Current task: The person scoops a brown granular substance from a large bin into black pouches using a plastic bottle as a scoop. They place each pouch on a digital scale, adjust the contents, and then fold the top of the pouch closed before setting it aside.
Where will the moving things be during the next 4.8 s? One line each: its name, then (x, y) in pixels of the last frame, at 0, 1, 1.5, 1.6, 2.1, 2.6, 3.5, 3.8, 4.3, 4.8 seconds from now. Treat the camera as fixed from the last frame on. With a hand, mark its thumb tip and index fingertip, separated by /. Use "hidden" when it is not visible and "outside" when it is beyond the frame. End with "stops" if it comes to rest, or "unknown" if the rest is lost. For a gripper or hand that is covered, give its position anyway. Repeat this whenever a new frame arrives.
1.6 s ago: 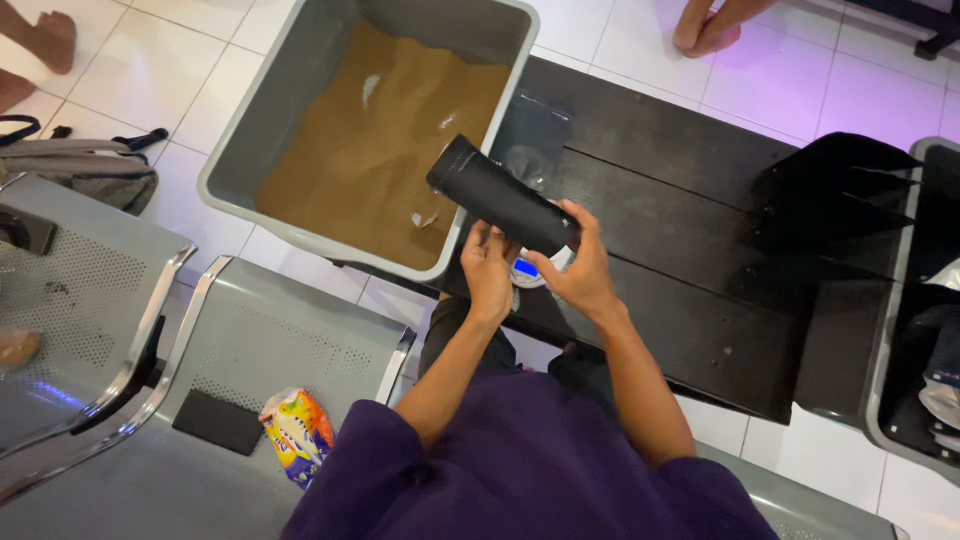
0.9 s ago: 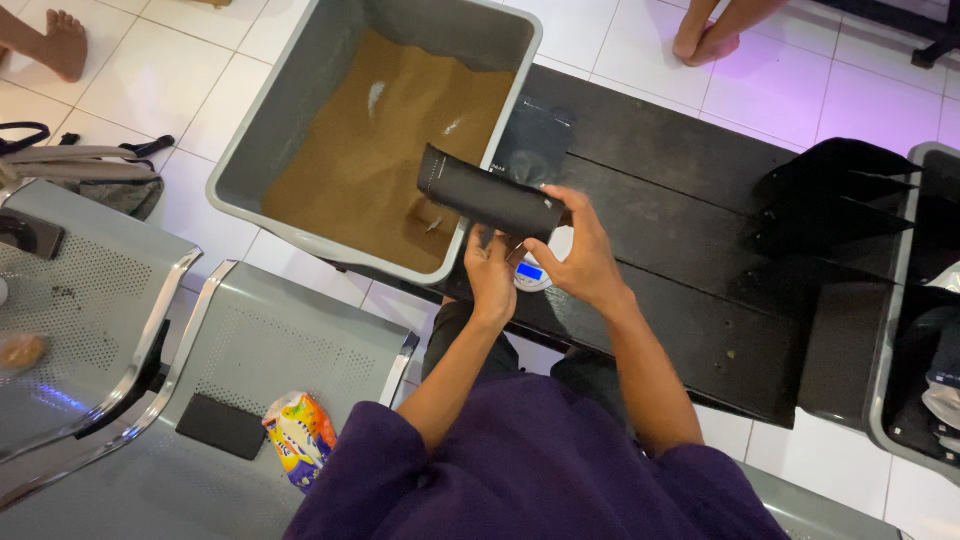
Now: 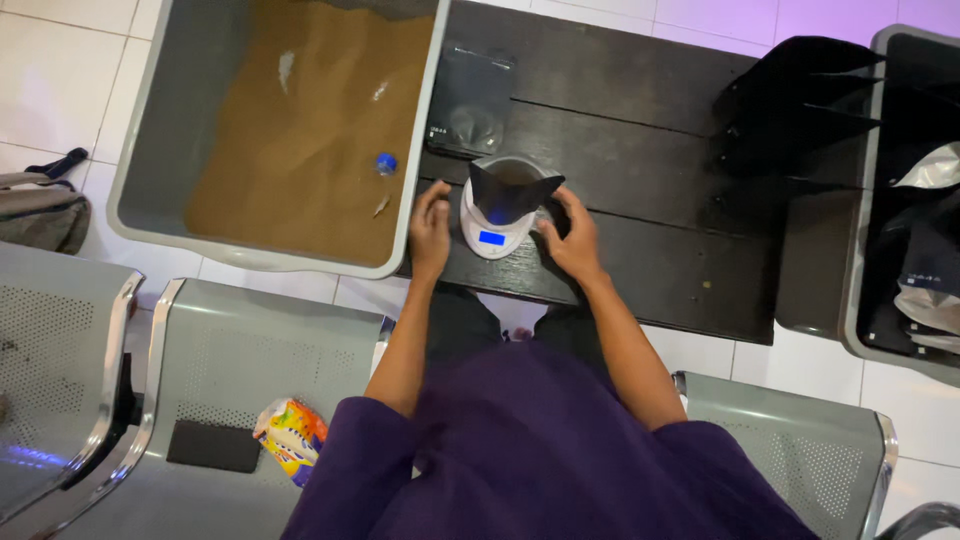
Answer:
black stand-up pouch: (510, 192) (510, 192) (570, 229) (587, 242) (617, 257) (631, 263) (639, 266) (638, 265) (615, 270) (717, 241)
left hand: (443, 201)/(442, 183) (465, 205)/(459, 182) (546, 222)/(542, 219) (559, 230)/(556, 230) (615, 268)/(620, 250) (624, 260)/(629, 254) (619, 265)/(630, 257) (618, 263)/(633, 248) (605, 285)/(604, 246) (698, 255)/(706, 217)
right hand: (539, 219)/(554, 187) (536, 212)/(548, 191) (589, 228)/(591, 230) (614, 242)/(617, 248) (612, 265)/(627, 240) (634, 260)/(635, 255) (645, 266)/(646, 263) (644, 267)/(644, 258) (601, 285)/(640, 243) (699, 256)/(745, 242)

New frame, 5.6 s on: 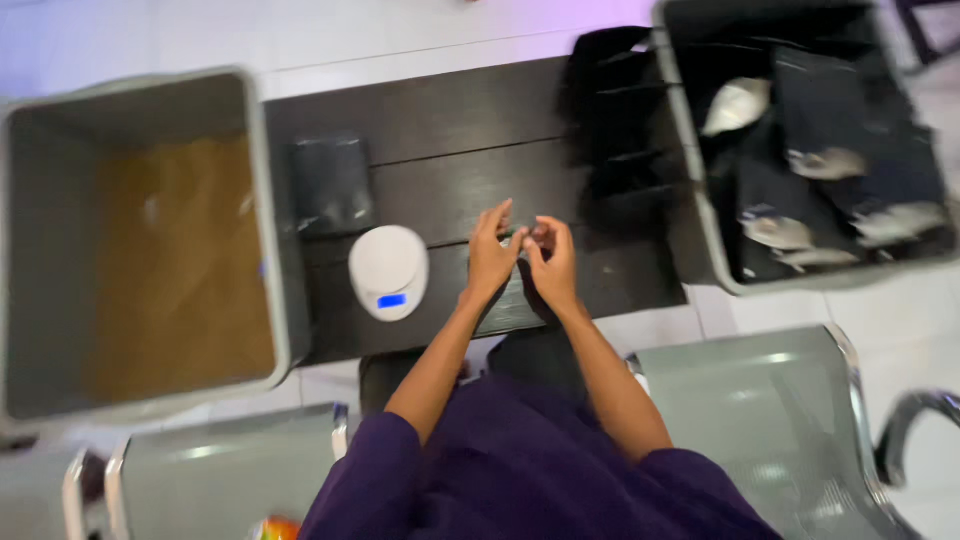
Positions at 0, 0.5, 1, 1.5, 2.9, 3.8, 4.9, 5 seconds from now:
black stand-up pouch: (331, 183) (331, 183) (321, 178) (372, 266) (372, 277) (408, 260) (415, 234) (417, 238)
left hand: (524, 231)/(510, 201) (352, 282)/(335, 266) (336, 292)/(326, 276) (330, 253)/(368, 240) (403, 288)/(380, 240) (428, 284)/(389, 254) (329, 232)/(307, 220) (337, 231)/(320, 226)
right hand: (528, 238)/(538, 217) (334, 223)/(314, 191) (326, 197)/(341, 198) (397, 312)/(395, 303) (411, 296)/(399, 257) (444, 255)/(437, 255) (472, 296)/(466, 245) (466, 295)/(461, 242)

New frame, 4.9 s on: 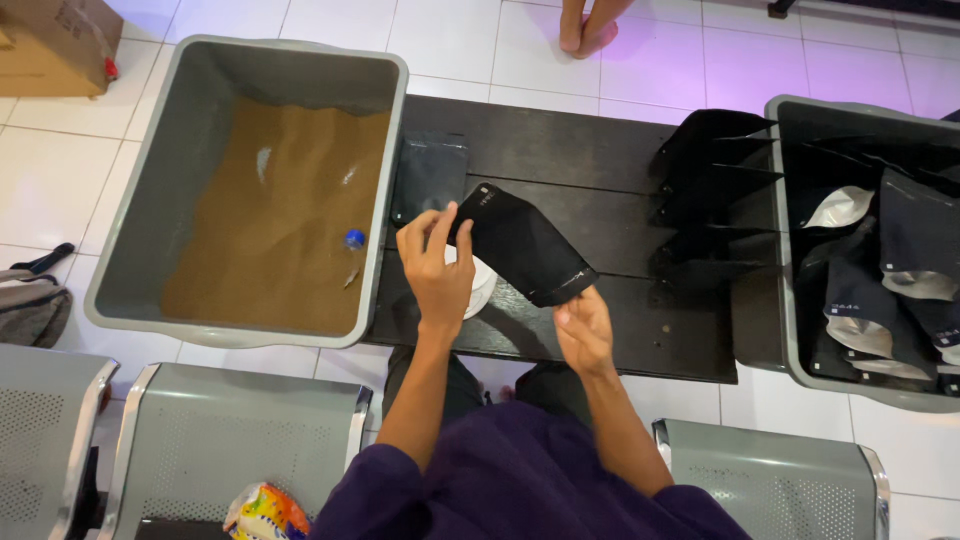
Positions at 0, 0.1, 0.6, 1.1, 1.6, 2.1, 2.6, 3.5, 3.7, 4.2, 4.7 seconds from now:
black stand-up pouch: (525, 245) (526, 248) (516, 258) (532, 270) (538, 275) (461, 219) (177, 208) (131, 208) (145, 206) (240, 199) (252, 205)
plastic bottle scoop with blue cap: (353, 255) (353, 255) (353, 255) (353, 255) (353, 255) (353, 255) (353, 255) (287, 244) (286, 258) (305, 138) (255, 143)
left hand: (464, 219)/(454, 203) (468, 221)/(459, 212) (456, 229)/(450, 227) (466, 261)/(459, 262) (469, 290)/(461, 289) (434, 305)/(384, 208) (238, 242)/(136, 189) (190, 217)/(89, 203) (202, 216)/(99, 201) (275, 234)/(204, 188) (284, 246)/(223, 194)
right hand: (558, 316)/(563, 268) (556, 314)/(561, 263) (538, 296)/(533, 289) (577, 282)/(563, 286) (592, 297)/(578, 294) (508, 263)/(543, 254) (321, 206)/(312, 187) (303, 240)/(291, 233) (300, 274)/(274, 257) (335, 139)/(316, 120) (299, 128)/(258, 114)

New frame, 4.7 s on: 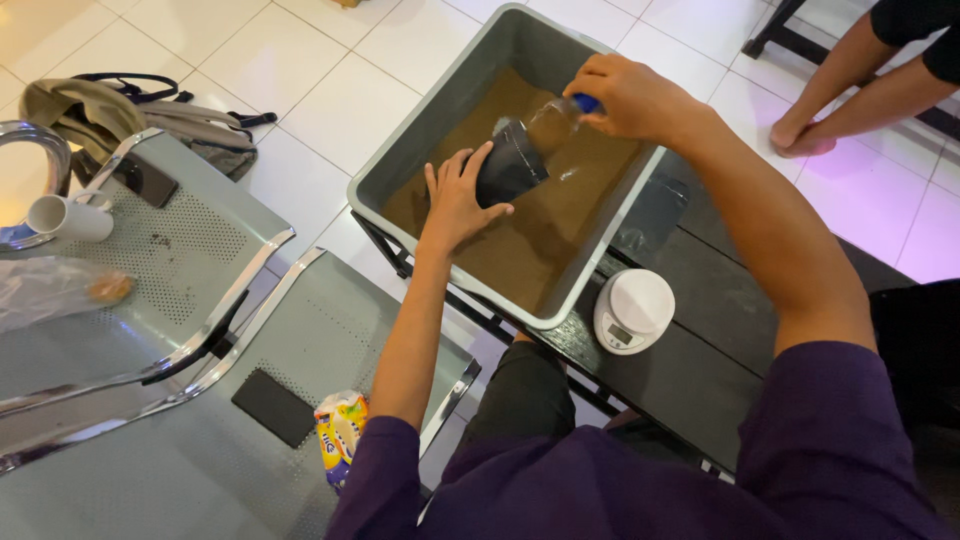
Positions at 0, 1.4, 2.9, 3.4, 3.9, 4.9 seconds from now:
plastic bottle scoop with blue cap: (558, 120) (591, 121) (573, 181) (577, 117) (569, 183) (573, 118)
right hand: (588, 121)/(565, 95) (616, 126)/(603, 100) (584, 191)/(573, 167) (602, 123)/(588, 94) (596, 172)/(590, 162) (600, 123)/(584, 93)

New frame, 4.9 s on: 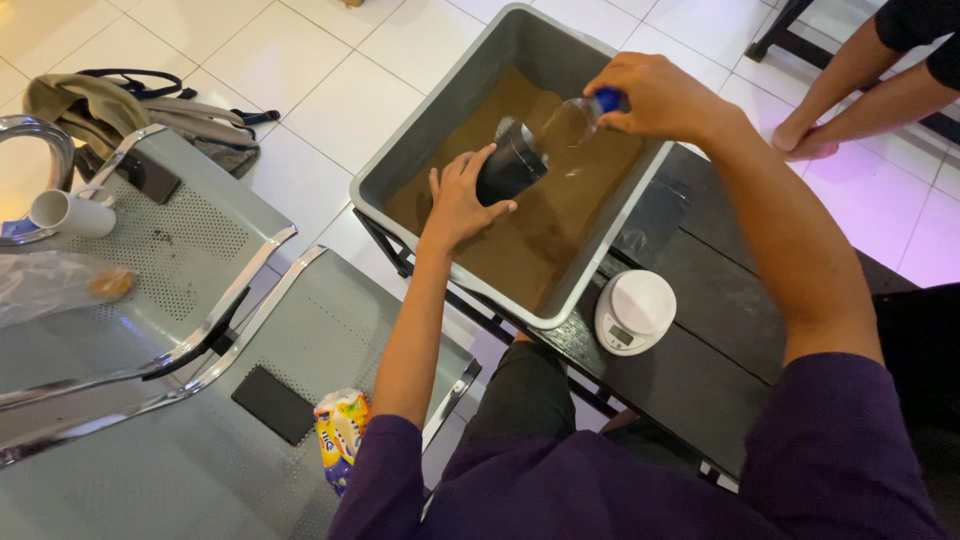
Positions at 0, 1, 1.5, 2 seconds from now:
plastic bottle scoop with blue cap: (576, 120) (564, 206) (574, 121) (575, 152)
right hand: (603, 126)/(588, 96) (579, 213)/(570, 195) (604, 123)/(586, 96) (597, 152)/(586, 144)

